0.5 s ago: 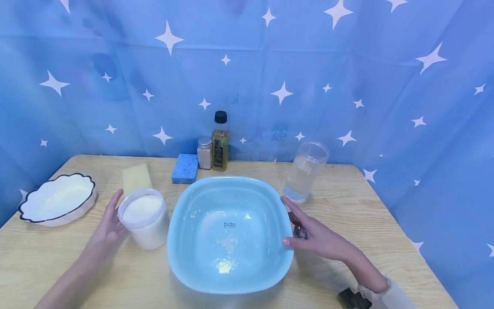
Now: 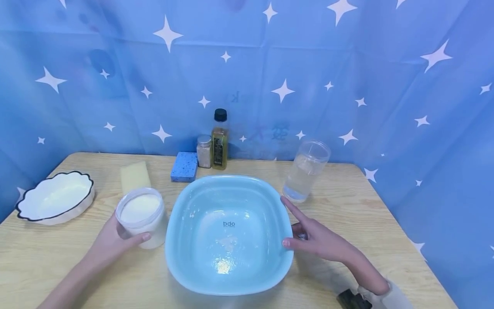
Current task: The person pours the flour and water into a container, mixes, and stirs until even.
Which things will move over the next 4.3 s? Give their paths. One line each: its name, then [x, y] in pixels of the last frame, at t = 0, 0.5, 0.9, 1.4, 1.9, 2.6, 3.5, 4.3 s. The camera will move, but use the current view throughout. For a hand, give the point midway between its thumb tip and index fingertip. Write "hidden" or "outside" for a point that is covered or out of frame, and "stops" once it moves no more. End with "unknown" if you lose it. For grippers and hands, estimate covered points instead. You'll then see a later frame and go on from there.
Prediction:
clear plastic jar of flour: [143, 218] [140, 217] [134, 206] [154, 183] [175, 186] [189, 196] [199, 202] [193, 201]
left hand: [148, 215] [147, 212] [142, 201] [159, 184] [184, 190] [201, 198] [206, 204] [203, 203]

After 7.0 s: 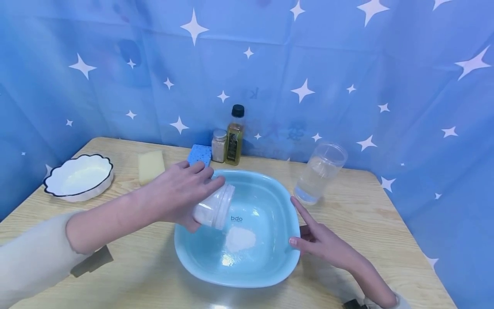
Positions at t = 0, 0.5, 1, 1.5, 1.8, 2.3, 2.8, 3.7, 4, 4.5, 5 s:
clear plastic jar of flour: [209, 205] [210, 207] [209, 207] [212, 210] [214, 213] [211, 197] [189, 168] [136, 173] [123, 174] [139, 190] [146, 196]
left hand: [214, 206] [215, 206] [215, 207] [217, 208] [219, 209] [219, 198] [200, 165] [140, 169] [131, 174] [145, 186] [151, 191]

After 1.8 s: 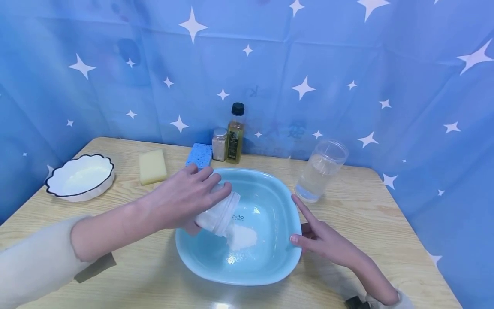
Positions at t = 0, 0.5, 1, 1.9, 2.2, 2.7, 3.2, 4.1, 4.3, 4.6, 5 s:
clear plastic jar of flour: [215, 212] [211, 195] [188, 167] [136, 173] [123, 174] [140, 189] [147, 195] stops
left hand: [220, 208] [219, 197] [200, 164] [140, 169] [131, 174] [145, 185] [152, 190] [124, 231] [153, 240] [177, 233] [191, 225]

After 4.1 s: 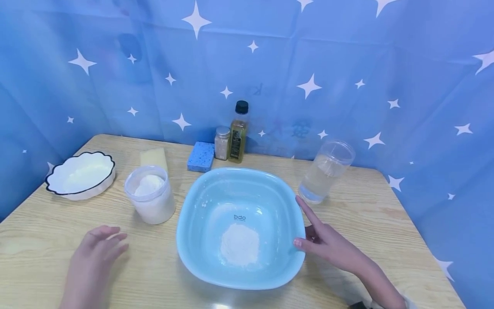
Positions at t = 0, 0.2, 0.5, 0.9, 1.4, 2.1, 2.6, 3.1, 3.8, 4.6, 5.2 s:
tall clear jar of water: [326, 171] [326, 171] [326, 171] [326, 171] [326, 171] [326, 171] [326, 172] [330, 170] [347, 181] [329, 206] [323, 209]
left hand: [125, 232] [154, 242] [179, 235] [193, 227] stops
right hand: [305, 219] [306, 219] [306, 220] [306, 220] [317, 213] [348, 162] [336, 162] [339, 158] [351, 167] [324, 198] [317, 204]

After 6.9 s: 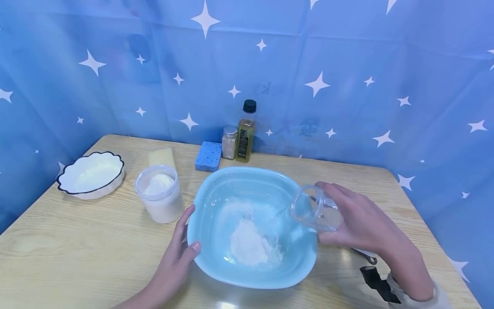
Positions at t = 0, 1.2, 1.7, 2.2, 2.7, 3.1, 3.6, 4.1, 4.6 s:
tall clear jar of water: [326, 212] [327, 213] [328, 211] [328, 211] [327, 212] [326, 212] [326, 213] [336, 205] [336, 207]
right hand: [323, 209] [323, 209] [326, 207] [324, 209] [322, 210] [322, 211] [322, 211] [332, 196] [330, 200]

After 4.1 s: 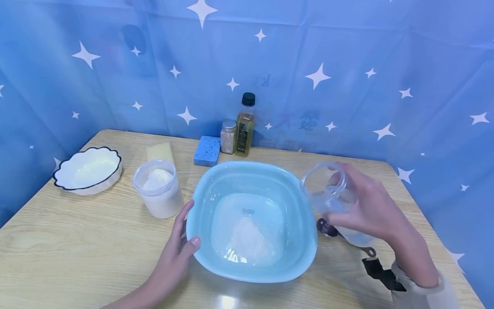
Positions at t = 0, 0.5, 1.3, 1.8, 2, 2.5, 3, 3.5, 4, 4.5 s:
tall clear jar of water: [337, 200] [336, 202] [327, 207] [342, 199] [350, 192] [371, 165] [354, 156] [336, 160] [329, 163] [330, 162]
right hand: [332, 191] [331, 195] [325, 203] [336, 187] [346, 177] [377, 144] [365, 138] [349, 142] [343, 147] [360, 152]

